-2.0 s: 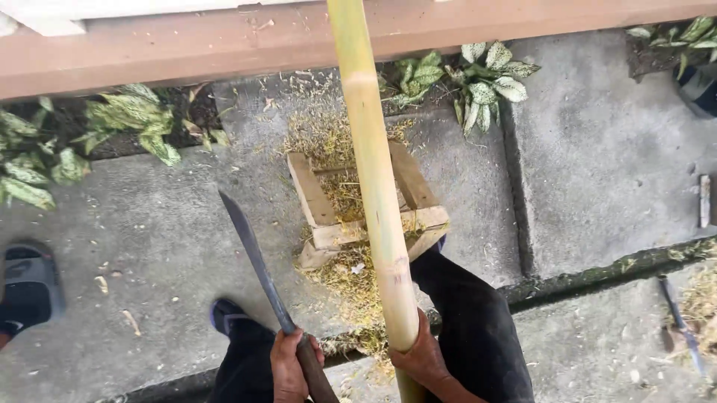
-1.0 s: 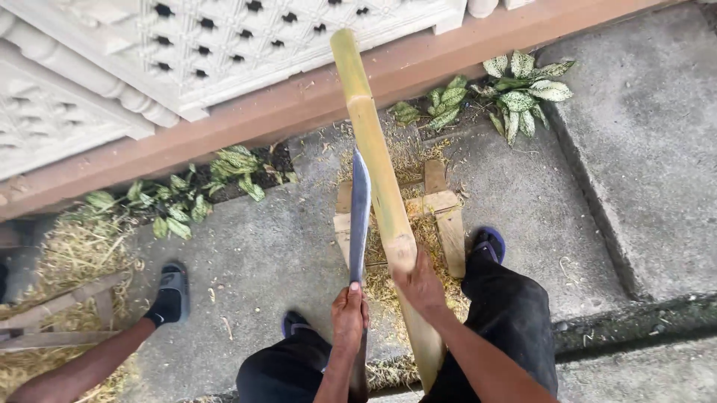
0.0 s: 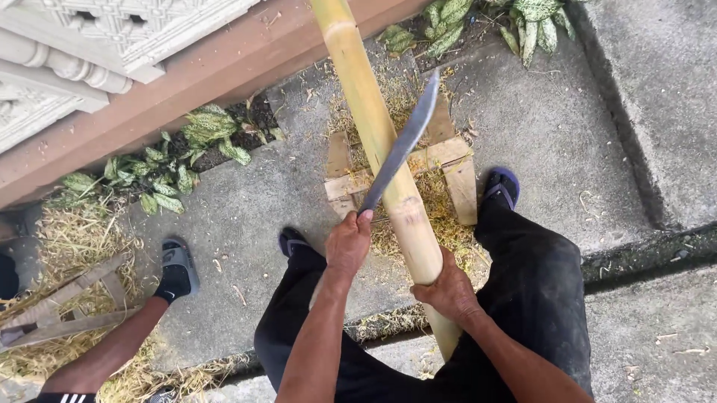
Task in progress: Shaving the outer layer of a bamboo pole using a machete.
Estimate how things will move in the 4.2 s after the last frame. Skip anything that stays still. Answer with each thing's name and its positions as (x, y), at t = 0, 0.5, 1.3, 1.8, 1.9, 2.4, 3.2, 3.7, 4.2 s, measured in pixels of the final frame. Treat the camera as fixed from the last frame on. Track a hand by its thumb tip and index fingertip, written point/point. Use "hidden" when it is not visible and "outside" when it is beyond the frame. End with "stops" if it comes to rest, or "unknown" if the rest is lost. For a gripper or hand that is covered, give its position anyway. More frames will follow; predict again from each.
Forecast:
machete with wooden handle: (375, 193) (382, 190) (386, 185) (391, 191) (390, 191) (388, 176) (385, 170) (383, 188) (392, 176)
left hand: (372, 214)/(367, 226) (376, 209)/(362, 216) (377, 201)/(364, 209) (376, 199)/(368, 211) (381, 201)/(369, 209) (370, 193)/(365, 203) (373, 196)/(365, 206) (375, 202)/(366, 211) (376, 191)/(370, 207)

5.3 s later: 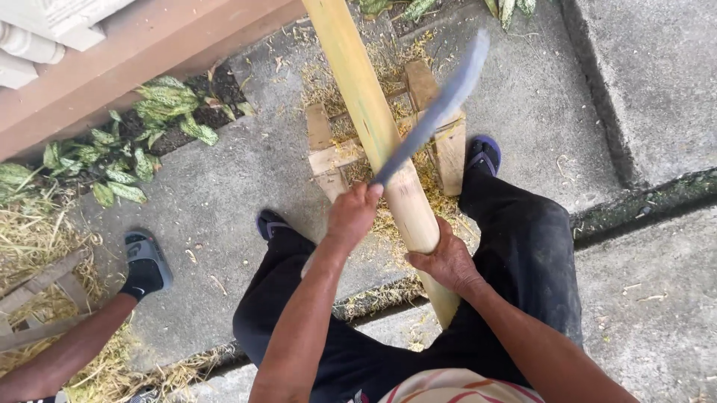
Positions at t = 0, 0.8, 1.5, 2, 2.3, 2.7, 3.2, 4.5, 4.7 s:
machete with wooden handle: (393, 162) (378, 154) (382, 168) (383, 147) (383, 166) (386, 174) (388, 173) (382, 174) (380, 168)
yellow bamboo pole: (388, 154) (391, 152) (396, 153) (395, 150) (394, 153) (394, 153) (394, 157) (347, 177) (340, 178)

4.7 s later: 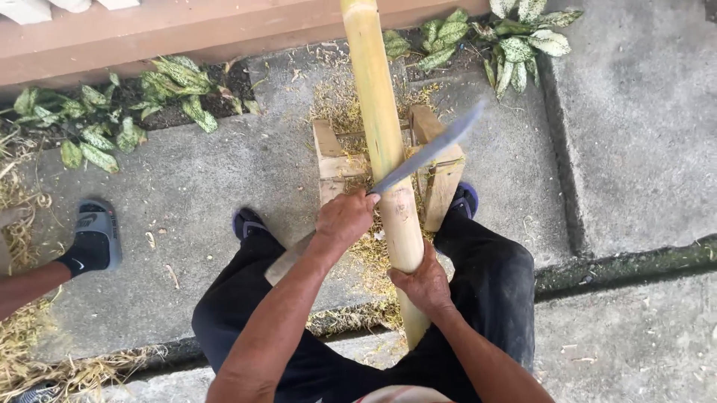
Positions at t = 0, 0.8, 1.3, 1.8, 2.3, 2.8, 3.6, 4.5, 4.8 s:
machete with wooden handle: (381, 186) (388, 191) (407, 222) (416, 218) (324, 198) (343, 206) (372, 219) (308, 234) (321, 213)
yellow bamboo pole: (391, 171) (387, 171) (386, 167) (380, 169) (400, 156) (404, 186) (404, 186) (335, 206) (342, 186)
left hand: (374, 195)/(364, 205) (372, 196)/(370, 209) (391, 221)/(377, 235) (393, 230)/(384, 240) (329, 223)/(333, 236) unknown
right hand: (390, 273)/(427, 237) (394, 266)/(427, 230) (394, 269)/(430, 232) (394, 266)/(428, 232) (403, 236)/(420, 210) (475, 235)/(476, 223) (539, 308)/(546, 299) (399, 192)/(422, 163) (428, 180)/(437, 168)

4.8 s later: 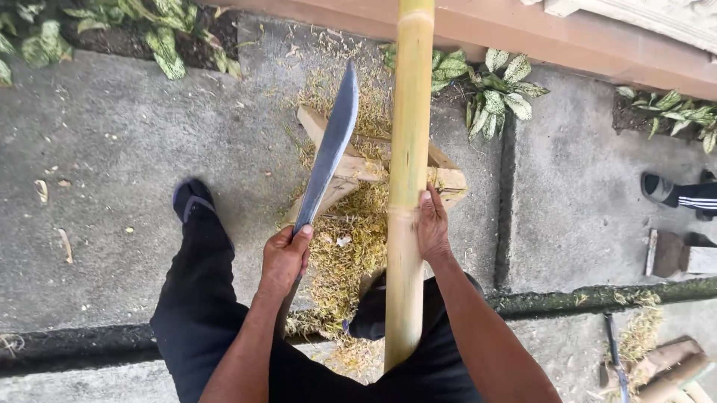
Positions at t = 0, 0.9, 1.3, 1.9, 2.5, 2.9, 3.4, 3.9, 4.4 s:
machete with wooden handle: (311, 201) (317, 194) (319, 192) (300, 196) (318, 211) (352, 185) (353, 173) (351, 162) (350, 165)
yellow bamboo pole: (408, 185) (394, 177) (400, 178) (397, 173) (395, 191) (421, 146) (458, 162) stops
left hand: (309, 227)/(310, 245) (316, 227)/(318, 238) (319, 226)/(319, 237) (305, 231)/(303, 243) (308, 243)/(306, 263) (342, 197)/(329, 214) (348, 174)/(324, 176) (351, 172)/(327, 169) (350, 179)/(326, 181)
right hand: (424, 193)/(424, 183) (408, 214)/(409, 195) (428, 202)/(408, 201) (391, 260)/(378, 247) (366, 274)/(393, 248) (356, 277)/(389, 250) (360, 275)/(386, 248) stops

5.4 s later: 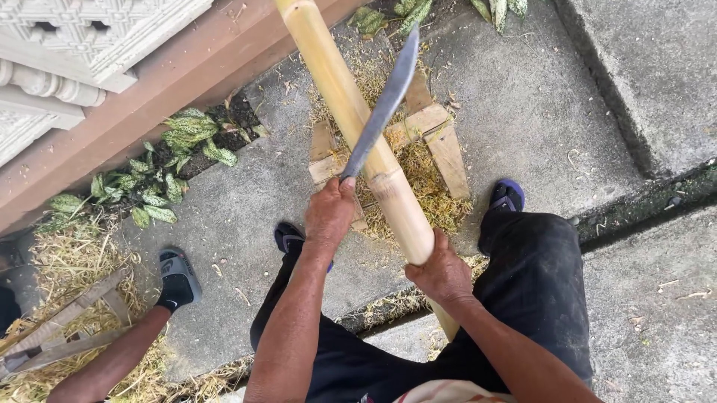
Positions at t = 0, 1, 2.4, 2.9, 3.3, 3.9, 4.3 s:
machete with wooden handle: (357, 159) (361, 180) (378, 171) (384, 179) (377, 166) (376, 156) (388, 179)
yellow bamboo pole: (371, 153) (375, 150) (383, 153) (384, 160) (386, 152) (384, 151) (391, 161)
left hand: (354, 183)/(347, 189) (365, 190)/(351, 198) (366, 186)/(362, 199) (369, 190)/(361, 203) (369, 183)/(364, 190) (367, 180)/(367, 194) (377, 190)/(371, 204)

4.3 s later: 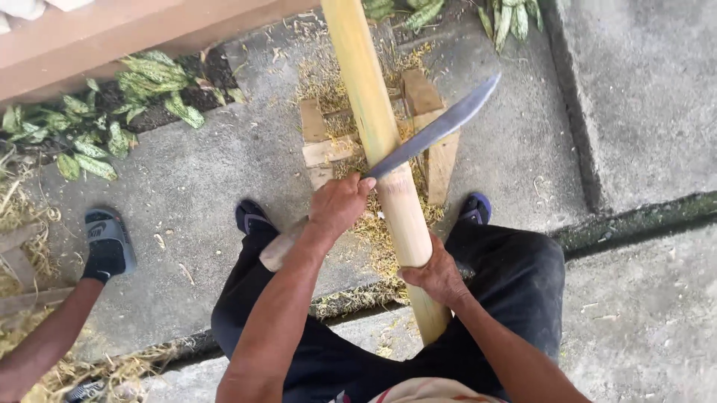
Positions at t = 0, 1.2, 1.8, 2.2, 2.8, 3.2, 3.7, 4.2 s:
machete with wooden handle: (381, 169) (378, 167) (367, 154) (369, 167) (374, 178) (376, 162) (382, 184) (379, 189)
left hand: (369, 179)/(359, 192) (364, 175)/(354, 191) (360, 169)/(348, 175) (364, 171)/(348, 173) (363, 179)/(350, 191) (362, 173)/(354, 192) (354, 207)/(357, 195) (336, 230)/(320, 193)
right hand: (400, 272)/(422, 229) (403, 271)/(427, 233) (404, 271)/(430, 232) (404, 265)/(430, 226) (404, 265)/(432, 222) (401, 267)/(431, 222) (404, 251)/(433, 209) (453, 156)/(444, 141)

